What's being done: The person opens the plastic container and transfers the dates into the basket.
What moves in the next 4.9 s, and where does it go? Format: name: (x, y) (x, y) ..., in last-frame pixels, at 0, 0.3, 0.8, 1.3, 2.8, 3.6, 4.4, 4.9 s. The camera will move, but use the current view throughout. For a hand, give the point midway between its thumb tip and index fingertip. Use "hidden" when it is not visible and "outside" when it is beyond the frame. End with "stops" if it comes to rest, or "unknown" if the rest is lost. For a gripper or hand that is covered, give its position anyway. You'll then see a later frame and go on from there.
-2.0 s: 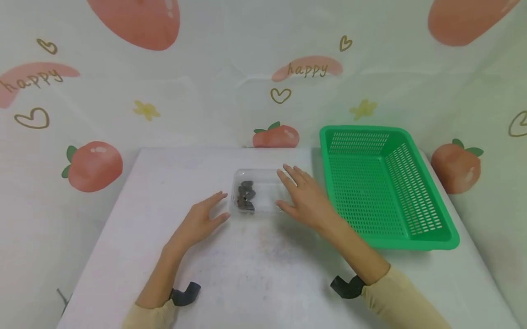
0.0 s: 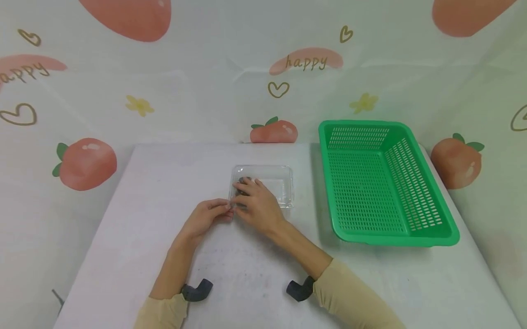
left hand: (228, 208) (228, 207) (228, 208) (228, 207) (229, 209) (227, 200) (233, 190) (235, 191)
right hand: (229, 207) (227, 209) (227, 206) (227, 199) (240, 154) (272, 141) (267, 155) (255, 173)

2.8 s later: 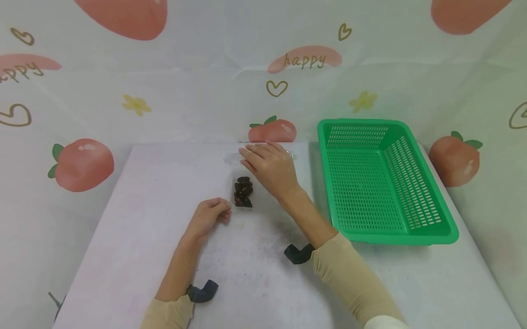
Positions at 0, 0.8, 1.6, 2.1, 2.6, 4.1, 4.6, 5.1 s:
left hand: (228, 209) (226, 200) (232, 190) (233, 191) (230, 194) stops
right hand: (239, 154) (271, 140) (266, 154) (254, 173) (248, 183) (241, 200) (242, 199) (245, 188)

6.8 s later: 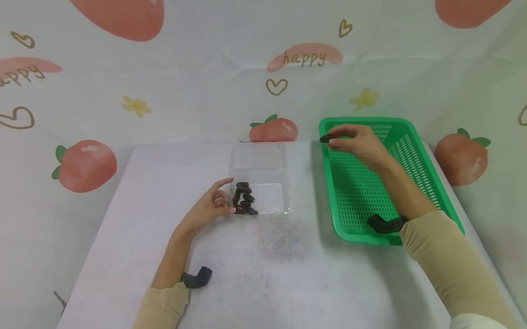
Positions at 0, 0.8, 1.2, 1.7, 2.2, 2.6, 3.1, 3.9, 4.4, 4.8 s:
dark brown date: (326, 139) (333, 149) (334, 155) stops
right hand: (327, 138) (338, 147) (337, 154) (337, 156) (342, 147) (337, 139) (318, 142) (279, 160) (257, 172) (247, 179)

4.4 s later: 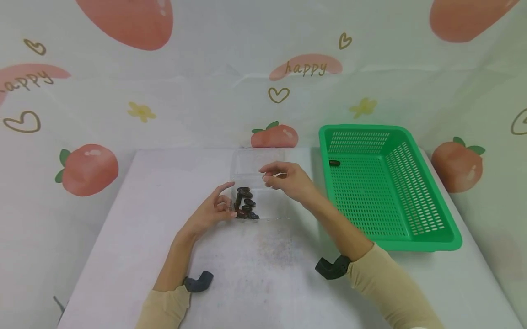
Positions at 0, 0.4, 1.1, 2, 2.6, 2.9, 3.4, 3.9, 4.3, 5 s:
dark brown date: (246, 195) (246, 195) (246, 195) (246, 195) (245, 194) (245, 192) (245, 184) (273, 170) (287, 163) (320, 149)
right hand: (259, 177) (249, 183) (246, 189) (241, 198) (239, 196) (240, 193) (244, 181) (274, 167) (289, 161) (323, 147)

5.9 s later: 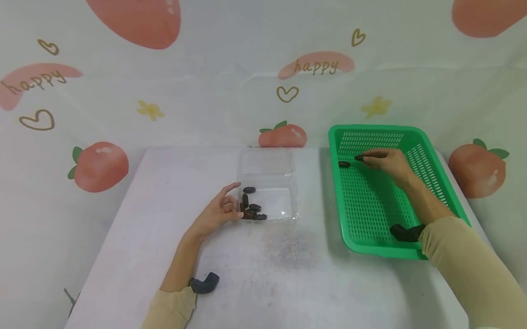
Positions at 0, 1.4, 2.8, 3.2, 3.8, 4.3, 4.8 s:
right hand: (365, 156) (365, 153) (309, 166) (283, 182) (262, 200) (258, 210) (257, 216)

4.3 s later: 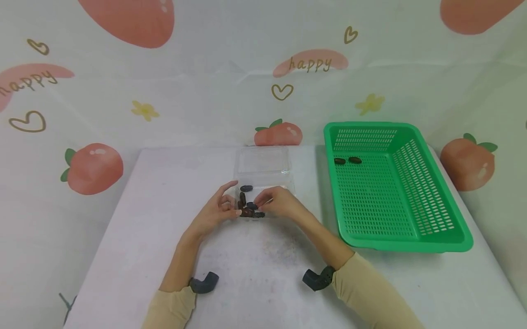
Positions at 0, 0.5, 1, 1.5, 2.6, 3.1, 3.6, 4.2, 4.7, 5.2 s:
dark brown date: (259, 214) (258, 213) (257, 212) (253, 206) (271, 178) (304, 157) (337, 144) (365, 146) (369, 154) (369, 161)
right hand: (256, 208) (254, 215) (253, 215) (252, 206) (273, 177) (307, 158) (341, 143) (368, 145) (373, 152) (373, 158)

